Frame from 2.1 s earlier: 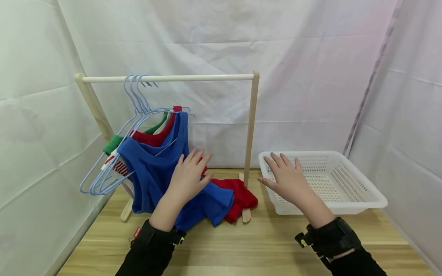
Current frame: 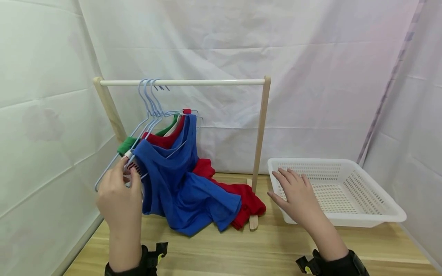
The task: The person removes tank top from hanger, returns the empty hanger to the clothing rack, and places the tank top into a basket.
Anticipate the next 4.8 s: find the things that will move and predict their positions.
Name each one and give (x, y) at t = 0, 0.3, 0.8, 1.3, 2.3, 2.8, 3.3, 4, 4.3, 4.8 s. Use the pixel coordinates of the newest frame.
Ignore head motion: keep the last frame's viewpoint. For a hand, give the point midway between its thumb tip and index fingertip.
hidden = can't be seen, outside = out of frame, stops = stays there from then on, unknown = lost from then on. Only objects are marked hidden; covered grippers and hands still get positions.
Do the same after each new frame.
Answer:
blue tank top: (178, 182) (179, 184) (181, 185) (183, 186) (185, 184) (193, 192) (193, 193) (192, 198) (193, 203) (204, 213)
light blue wire hanger: (157, 139) (160, 139) (162, 139) (164, 137) (167, 131) (185, 141) (185, 145) (185, 152) (190, 161) (205, 176)
left hand: (125, 164) (131, 168) (135, 167) (138, 166) (136, 171) (137, 181) (134, 184) (129, 181) (130, 185) (143, 189)
right hand: (272, 185) (272, 189) (267, 193) (267, 194) (267, 195) (270, 193) (272, 192) (271, 190) (275, 186) (275, 185)

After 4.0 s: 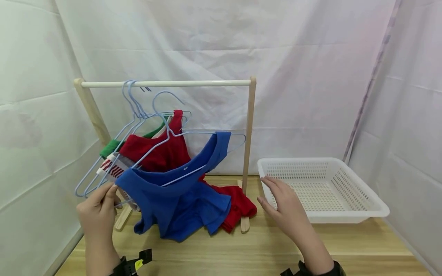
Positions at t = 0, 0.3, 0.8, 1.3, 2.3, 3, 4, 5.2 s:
blue tank top: (175, 197) (177, 204) (190, 213) (199, 217) (198, 219) (194, 219) (198, 220) (200, 208)
light blue wire hanger: (173, 154) (178, 163) (194, 178) (207, 183) (213, 184) (220, 186) (225, 188) (238, 175)
left hand: (113, 185) (113, 190) (128, 193) (142, 191) (148, 191) (155, 190) (170, 188) (148, 176)
right hand: (261, 190) (264, 185) (264, 185) (266, 189) (259, 185) (247, 179) (251, 180) (267, 173)

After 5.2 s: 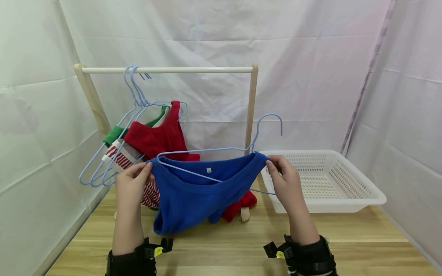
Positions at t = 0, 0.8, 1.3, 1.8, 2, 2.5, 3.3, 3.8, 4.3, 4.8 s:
blue tank top: (200, 196) (204, 199) (206, 202) (209, 203) (209, 202) (210, 200) stops
light blue wire hanger: (239, 164) (232, 173) (224, 178) (229, 175) (232, 174) (232, 170) (220, 167) (210, 160) (201, 158) (194, 157)
left hand: (149, 164) (183, 168) (198, 171) (192, 174) (187, 173) (168, 174) (142, 167) (132, 169) (122, 170) (113, 168)
right hand: (267, 162) (256, 166) (247, 171) (252, 168) (255, 166) (258, 165) (256, 168) (261, 166) (263, 166) (264, 169)

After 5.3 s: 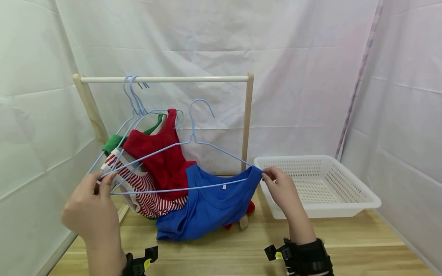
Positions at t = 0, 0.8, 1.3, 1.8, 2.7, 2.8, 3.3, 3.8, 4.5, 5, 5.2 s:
light blue wire hanger: (189, 162) (171, 140) (178, 129) (192, 124) (206, 132) stops
left hand: (106, 175) (90, 181) (106, 171) (132, 165) (147, 164) (149, 164) (147, 162) (147, 161) (179, 175) (185, 179) (185, 179)
right hand: (263, 175) (258, 182) (253, 179) (249, 180) (246, 181) (246, 181) (245, 181) (238, 185) (218, 203) (216, 211) (217, 217)

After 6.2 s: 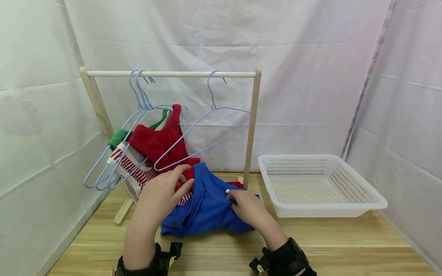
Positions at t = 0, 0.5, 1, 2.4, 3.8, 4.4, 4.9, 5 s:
blue tank top: (211, 205) (209, 204) (215, 197) (216, 207) (223, 194) (236, 183) (258, 177) (263, 175)
right hand: (229, 205) (232, 192) (249, 174) (220, 204) (242, 179) (261, 167) (289, 154) (296, 149)

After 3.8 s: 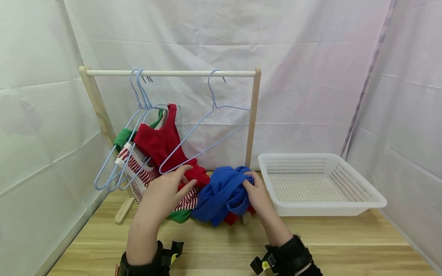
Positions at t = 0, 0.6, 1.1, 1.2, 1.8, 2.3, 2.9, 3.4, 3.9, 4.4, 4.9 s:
blue tank top: (223, 193) (236, 183) (259, 177) (264, 174) (297, 145) (319, 134) (310, 149) (303, 165) (295, 177) (289, 182) (282, 183)
right hand: (243, 178) (261, 167) (290, 154) (296, 149) (336, 119) (364, 106) (345, 126) (326, 150) (313, 166) (305, 176) (283, 180)

